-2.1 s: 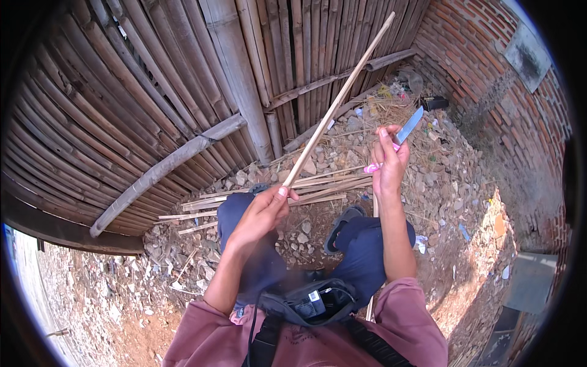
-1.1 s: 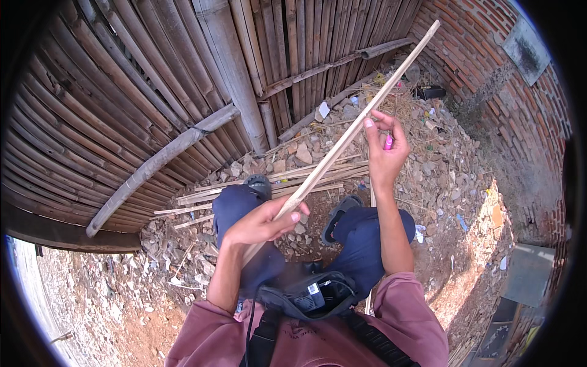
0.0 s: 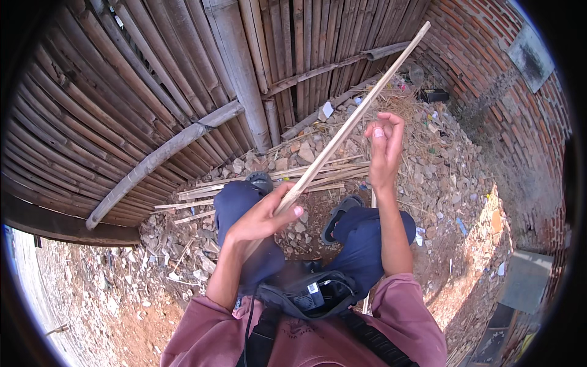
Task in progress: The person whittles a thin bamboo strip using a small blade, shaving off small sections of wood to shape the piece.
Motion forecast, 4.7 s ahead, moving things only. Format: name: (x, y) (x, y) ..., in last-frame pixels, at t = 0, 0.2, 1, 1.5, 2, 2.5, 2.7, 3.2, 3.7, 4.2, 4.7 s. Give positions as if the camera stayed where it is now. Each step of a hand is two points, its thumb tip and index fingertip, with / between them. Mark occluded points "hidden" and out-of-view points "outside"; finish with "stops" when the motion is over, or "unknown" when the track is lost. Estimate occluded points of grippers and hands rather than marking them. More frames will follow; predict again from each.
long thin bamboo strip: (332, 147) (325, 137) (320, 113) (314, 112) (318, 118) (324, 126) (324, 128) (319, 140) (283, 127) (297, 138) (302, 138)
small knife with pink handle: (356, 140) (349, 143) (296, 186) (296, 182) (333, 145) (327, 150) (327, 151) (308, 172) (288, 195) (285, 202) (289, 196)
left hand: (304, 207)/(306, 193) (299, 201)/(297, 182) (269, 180)/(290, 197) (278, 179)/(280, 203) (287, 188)/(289, 192) (285, 197)/(282, 204) (283, 202)/(280, 210) (265, 235)/(266, 240) (255, 225)/(259, 225) (267, 214)/(272, 226) (269, 215)/(273, 221)
right hand: (371, 128)/(376, 118) (342, 145)/(349, 134) (293, 193)/(301, 188) (292, 188)/(296, 182) (328, 145)/(335, 146) (321, 152)/(327, 152) (325, 150)/(331, 150) (395, 105)/(395, 114) (284, 198)/(292, 194) (282, 207)/(287, 202) (287, 201)/(291, 197)

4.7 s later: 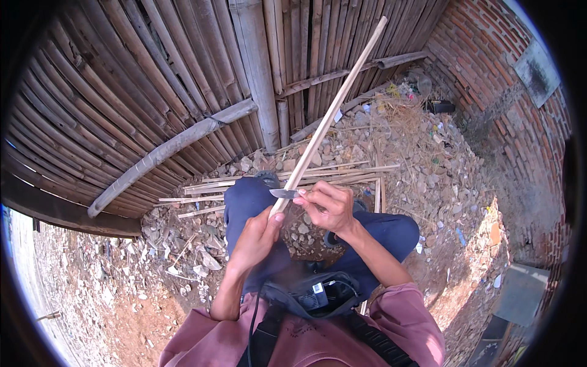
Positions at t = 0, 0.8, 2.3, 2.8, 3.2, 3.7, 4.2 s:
long thin bamboo strip: (316, 139) (317, 151) (351, 144) (329, 132) (328, 129) (322, 131) (308, 138)
small knife with pink handle: (301, 195) (355, 137) (401, 155) (330, 178) (333, 178) (328, 177) (332, 170)
left hand: (280, 213)/(283, 219) (273, 233)/(271, 246) (294, 229)/(290, 234) (287, 215)/(290, 221) (291, 215)/(288, 218) (284, 221)/(278, 225) (267, 236)/(263, 247)
right hand: (298, 200)/(303, 196) (349, 136)/(355, 142) (385, 152)/(393, 141) (328, 186)/(336, 174) (330, 183)/(337, 181) (331, 181)/(338, 182) (329, 174)/(336, 174)

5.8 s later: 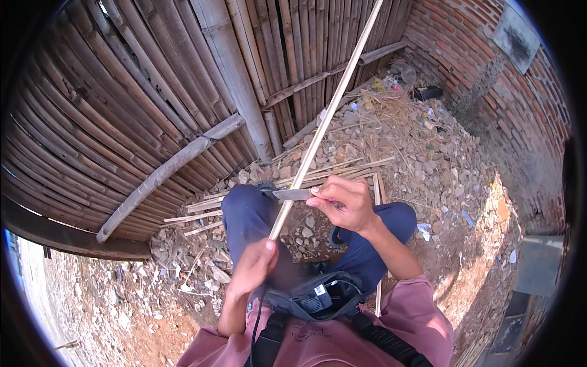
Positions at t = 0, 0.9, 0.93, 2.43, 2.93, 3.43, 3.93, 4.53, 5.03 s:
long thin bamboo strip: (318, 139) (329, 150) (343, 156) (326, 140) (331, 142) (314, 141) (323, 133) (327, 137) (339, 142)
small knife with pink handle: (311, 195) (365, 147) (374, 152) (328, 205) (327, 212) (315, 228) (315, 232) (317, 234) (318, 238)
left hand: (272, 239)/(272, 260) (275, 263)/(276, 270) (275, 265)/(276, 271) (277, 242)/(278, 260) (280, 241)/(283, 265) (273, 235)/(290, 247) (280, 229)/(291, 239) (288, 231)/(287, 242) (290, 237)/(286, 242)
right hand: (308, 203)/(318, 196) (360, 144)/(367, 152) (363, 144)/(369, 151) (328, 210)/(331, 193) (324, 218)/(332, 210) (312, 236)/(322, 226) (309, 239)/(320, 233) (305, 244)/(317, 225) (306, 247)/(320, 233)

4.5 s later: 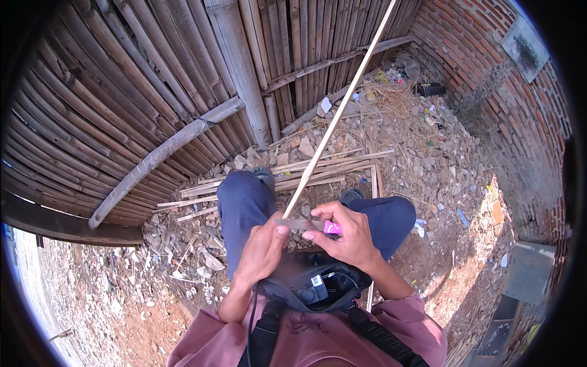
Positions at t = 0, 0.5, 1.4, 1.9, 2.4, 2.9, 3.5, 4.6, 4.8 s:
long thin bamboo strip: (333, 125) (345, 131) (346, 130) (339, 123) (342, 122) (333, 125) (320, 126) (347, 132) (339, 123)
small knife with pink handle: (317, 226) (319, 231) (320, 230) (320, 223) (321, 219) (333, 197) (379, 157) (351, 165) (343, 173)
left hand: (287, 222)/(285, 232) (289, 227)/(284, 232) (290, 228)/(289, 229) (292, 222)/(289, 224) (295, 220)/(291, 224) (295, 223)/(289, 227) (272, 224)/(278, 248) (288, 215)/(306, 227) (286, 213)/(293, 223)
right hand: (305, 235)/(317, 216) (306, 239)/(321, 225) (309, 239)/(319, 231) (311, 229)/(321, 223) (314, 227)/(323, 221) (329, 200)/(340, 198) (373, 159)/(373, 150) (331, 169)/(327, 153) (340, 181)/(345, 159)

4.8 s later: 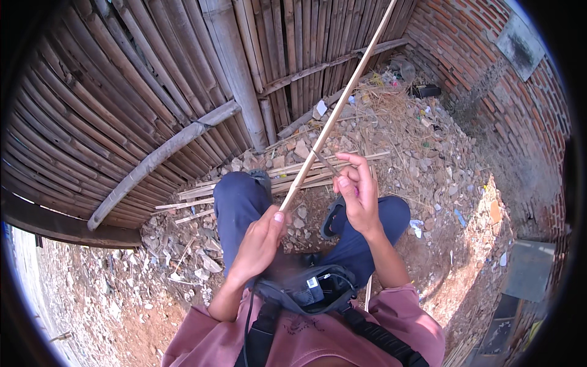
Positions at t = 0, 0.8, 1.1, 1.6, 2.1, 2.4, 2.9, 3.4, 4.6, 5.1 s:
long thin bamboo strip: (330, 124) (348, 127) (353, 130) (353, 131) (342, 134) (341, 135) (340, 133) (330, 132) (341, 132) (337, 129)
small knife with pink handle: (335, 172) (319, 214) (316, 218) (319, 221) (317, 226) stops
left hand: (280, 212)/(287, 222) (289, 221)/(288, 228) (290, 222)/(291, 227) (285, 221)/(290, 229) (284, 221)/(292, 227) (297, 232)/(296, 224) (298, 233)/(294, 222) (296, 235)/(293, 218) (294, 229)/(282, 227) (295, 228)/(282, 224)
right hand: (332, 179)/(336, 159) (312, 223)/(320, 210) (309, 225)/(316, 215) (313, 229)/(319, 218) (311, 232)/(316, 224) (311, 233)/(316, 225) (312, 234)/(318, 226) (308, 237)/(314, 228) stops

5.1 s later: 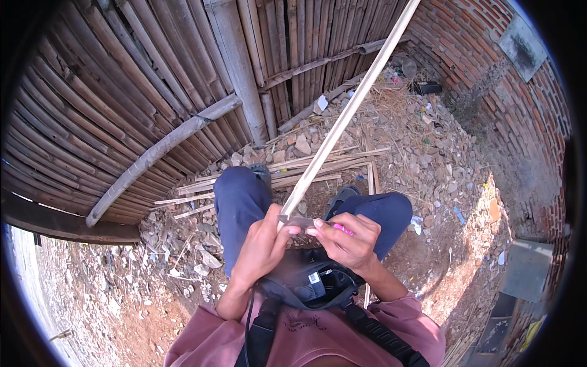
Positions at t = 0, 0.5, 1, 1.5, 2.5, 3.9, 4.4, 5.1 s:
long thin bamboo strip: (341, 124) (340, 124) (338, 121) (342, 136) (342, 126) (363, 131) (355, 129) (349, 132)
small knife with pink handle: (317, 223) (318, 222) (317, 219) (404, 167) (321, 211) (316, 221) (312, 222) (315, 212)
left hand: (298, 224)/(285, 220) (296, 221)/(288, 222) (296, 217)/(289, 220) (296, 230)/(289, 232) (296, 222)/(292, 221) (284, 220)/(285, 238) (279, 216)/(276, 245) (291, 225)/(290, 231)
right hand: (313, 232)/(317, 224) (313, 231)/(319, 222) (313, 227)/(315, 219) (389, 169)/(397, 168) (317, 219)/(323, 210) (308, 229)/(316, 222) (305, 228)/(313, 223) (311, 218)/(319, 211)

